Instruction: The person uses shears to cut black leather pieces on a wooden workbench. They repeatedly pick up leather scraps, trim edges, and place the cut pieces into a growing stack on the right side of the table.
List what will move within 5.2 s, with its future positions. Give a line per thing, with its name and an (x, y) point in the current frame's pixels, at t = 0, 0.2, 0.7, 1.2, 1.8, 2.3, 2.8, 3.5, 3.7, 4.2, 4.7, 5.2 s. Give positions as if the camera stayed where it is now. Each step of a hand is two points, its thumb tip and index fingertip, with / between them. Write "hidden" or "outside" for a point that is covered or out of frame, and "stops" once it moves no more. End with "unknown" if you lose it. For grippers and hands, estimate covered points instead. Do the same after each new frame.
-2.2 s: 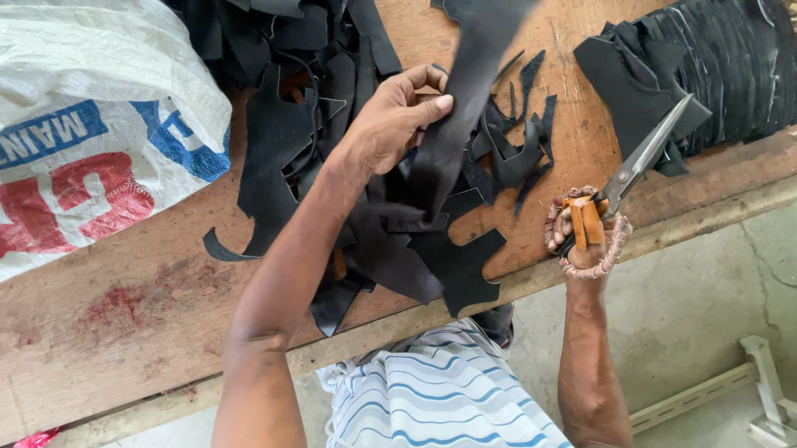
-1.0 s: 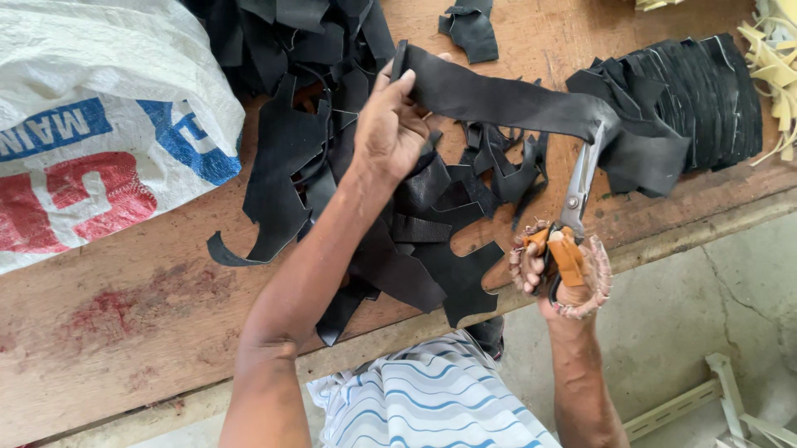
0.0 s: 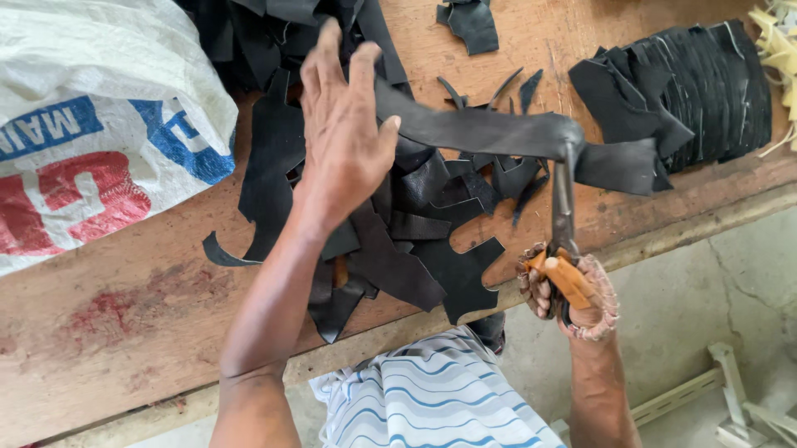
large shears with wrapped handles: (563, 243) (545, 250) (540, 248) (546, 235) (511, 212) (509, 205) (507, 201) (580, 232) (556, 233) (543, 234) (538, 227) (536, 234)
long black leather strip: (504, 133) (510, 139) (540, 148) (528, 138) (479, 142) (480, 143) (476, 156) (433, 102) (439, 77) (516, 66) (504, 86) (499, 99)
left hand: (397, 119)/(387, 53) (476, 151)/(482, 93) (494, 156)/(491, 131) (473, 159)/(482, 121) (491, 133)/(496, 119) (490, 136)/(495, 125) (498, 146)/(493, 154) (387, 28)/(380, 25) (415, 73)/(410, 54) (461, 109)/(462, 80) (491, 123)/(478, 104) (493, 138)/(478, 94)
right hand: (572, 256)/(538, 260) (536, 261)/(528, 261) (519, 267)/(530, 270) (542, 256)/(532, 251) (494, 242)/(494, 236) (489, 233)/(487, 234) (492, 221)/(485, 221) (562, 253)/(540, 235) (545, 243)/(526, 234) (520, 249)/(512, 243) (536, 244)/(515, 240) (527, 255)/(512, 257)

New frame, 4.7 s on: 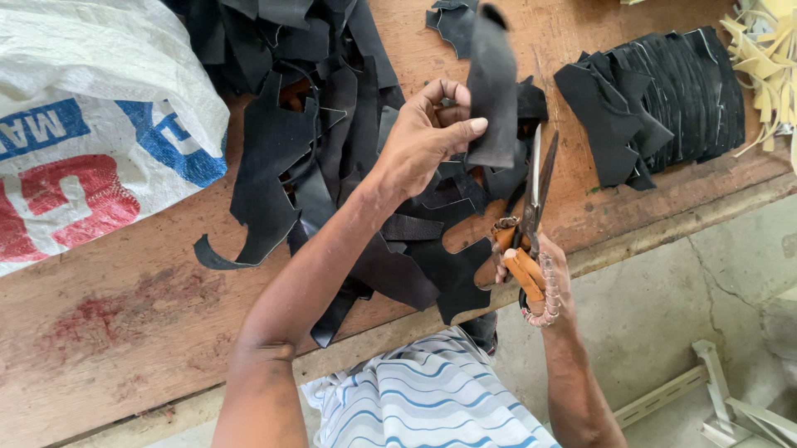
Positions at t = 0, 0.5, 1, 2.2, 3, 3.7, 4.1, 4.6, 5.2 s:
long black leather strip: (493, 90) (489, 102) (492, 112) stops
left hand: (481, 125)/(468, 106) (483, 140)/(468, 98) (510, 158)/(495, 92) (492, 121)/(502, 100) (513, 156)/(506, 101) (508, 157)/(498, 81) (506, 156)/(495, 80) (507, 158)/(496, 84) (506, 161)/(504, 90)
right hand: (526, 244)/(506, 240) (517, 255)/(503, 257) (511, 260)/(502, 251) (510, 249)/(505, 251) (501, 258)/(500, 243) (513, 245)/(504, 242) (513, 249)/(503, 246) (511, 248)/(502, 248) (507, 242)/(502, 242)

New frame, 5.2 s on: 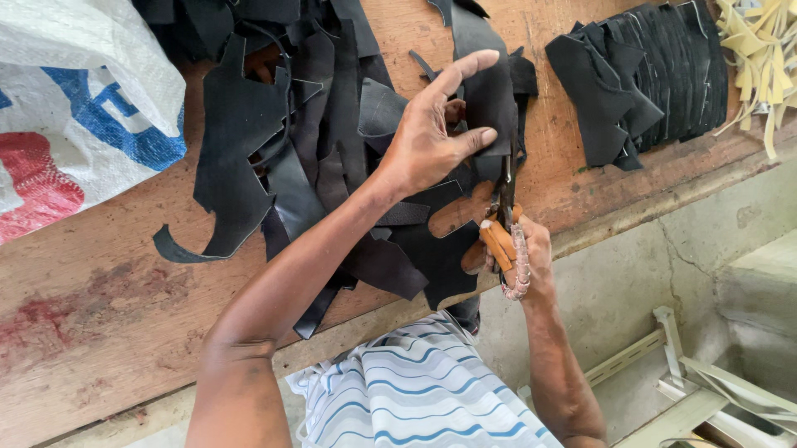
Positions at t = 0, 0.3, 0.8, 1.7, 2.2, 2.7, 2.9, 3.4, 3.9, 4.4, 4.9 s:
large shears with wrapped handles: (506, 204) (517, 203) (516, 202) (513, 212) (520, 204) stops
long black leather strip: (486, 87) (498, 94) (497, 94) (495, 97) (504, 101) (508, 102) (508, 102) (508, 109) (514, 110) stops
left hand: (494, 138)/(493, 60) (500, 144)/(504, 69) (500, 143)/(504, 69) (496, 143)/(496, 63) (505, 153)/(508, 72) (506, 153)/(501, 66) (506, 153)/(504, 64) (504, 155)/(506, 69) (502, 158)/(518, 82) (503, 161)/(518, 76) (500, 161)/(516, 76)
right hand: (492, 223)/(487, 222) (496, 218)/(492, 219) (504, 219)/(494, 218) (502, 230)/(492, 231) (499, 219)/(497, 219) (511, 217)/(499, 218) (510, 219)/(499, 217) (510, 224)/(499, 223) (512, 209)/(499, 216) (513, 213)/(500, 211) (518, 214)/(504, 213)

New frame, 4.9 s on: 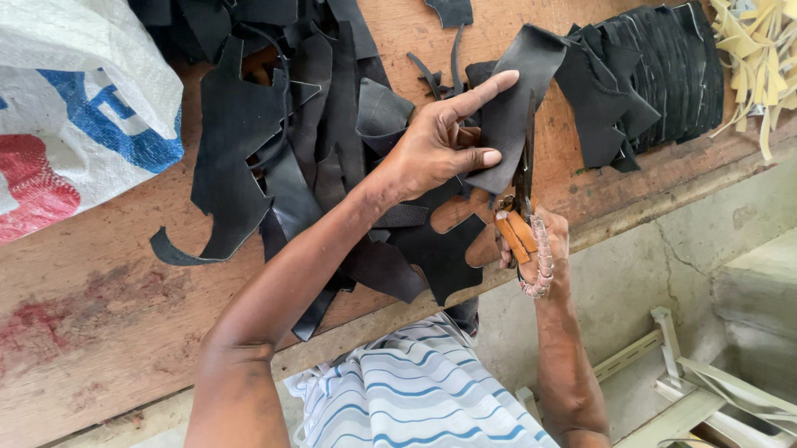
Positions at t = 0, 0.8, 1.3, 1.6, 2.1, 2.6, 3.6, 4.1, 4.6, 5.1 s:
long black leather strip: (513, 109) (500, 112) (511, 110) (517, 109) (523, 112) (519, 122) (511, 116) (510, 116) (509, 121) (512, 138)
left hand: (498, 160)/(513, 76) (499, 123)/(503, 121) (500, 123)/(509, 127) (505, 129)/(512, 129) (509, 133)/(523, 131) (513, 150)/(524, 154) (506, 142)/(514, 150) (503, 144)/(511, 149) (505, 151)/(514, 148) (509, 149)/(501, 128)
right hand: (516, 214)/(503, 213) (495, 219)/(488, 218) (496, 215)/(492, 218) (497, 212)/(492, 213) (516, 209)/(498, 210) (522, 209)/(511, 196) (508, 211)/(496, 205) (512, 216)/(504, 212) (521, 220)/(508, 219) (509, 220)/(502, 226)

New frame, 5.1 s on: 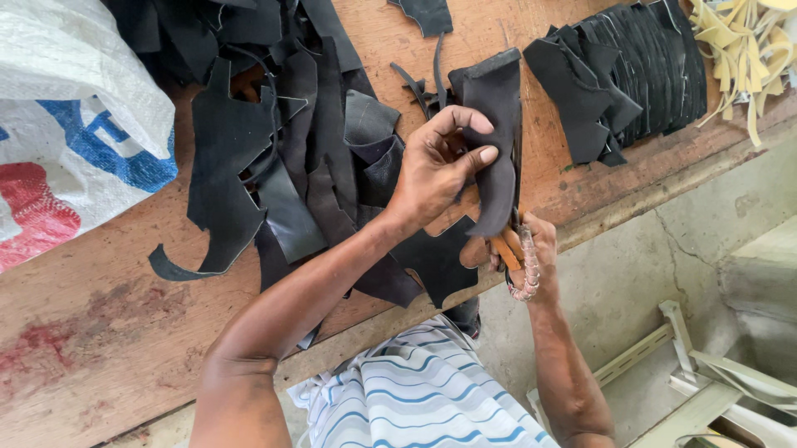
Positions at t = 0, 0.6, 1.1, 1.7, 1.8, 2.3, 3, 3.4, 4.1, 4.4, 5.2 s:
large shears with wrapped handles: (516, 214) (520, 205) (522, 201) (521, 204) (519, 207) (518, 201) (518, 202) (521, 201) (516, 222) (514, 227) (511, 238)
long black leather strip: (497, 142) (499, 140) (499, 138) (497, 142) (495, 146) (496, 149) (493, 149) (495, 146) (490, 181) stops
left hand: (495, 152)/(486, 132) (497, 155)/(498, 124) (499, 153)/(501, 113) (497, 158)/(496, 99) (499, 157)/(492, 85) (498, 161)/(492, 81) (497, 164)/(487, 79) (499, 164)/(489, 79) (491, 166)/(497, 100) (489, 167)/(489, 95) (484, 149)/(492, 119)
right hand: (501, 222)/(495, 228) (500, 213)/(495, 219) (504, 213)/(497, 219) (504, 215)/(497, 224) (501, 217)/(495, 226) (495, 212)/(493, 211) (501, 209)/(495, 215) (507, 207)/(499, 222) (498, 236)/(492, 239) (497, 238)/(491, 238) (504, 248)/(492, 250)

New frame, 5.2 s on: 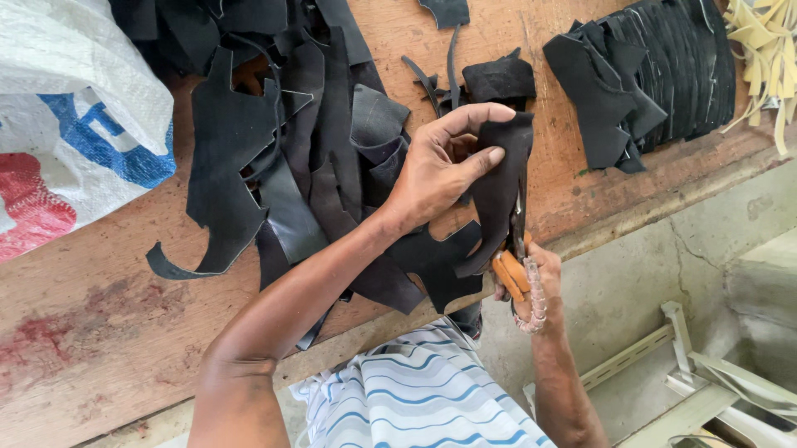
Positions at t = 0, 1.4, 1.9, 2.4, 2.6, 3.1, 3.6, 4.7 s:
large shears with wrapped handles: (519, 241) (524, 220) (523, 220) (522, 220) (523, 220) (524, 218) (526, 213) (518, 224)
long black leather strip: (498, 187) (497, 173) (496, 174) (495, 175) (494, 177) (492, 183) (496, 193) (443, 206)
left hand: (497, 152)/(507, 120) (496, 146)/(503, 94) (497, 145)/(503, 95) (496, 147)/(504, 97) (497, 147)/(505, 97) (496, 149)/(506, 98) (499, 156)/(513, 108) (479, 170)/(492, 151)
right hand: (511, 251)/(498, 252) (514, 233)/(505, 239) (513, 232)/(504, 237) (512, 234)/(505, 242) (514, 235)/(505, 243) (510, 231)/(504, 234) (510, 221)/(502, 224) (504, 243)/(504, 231)

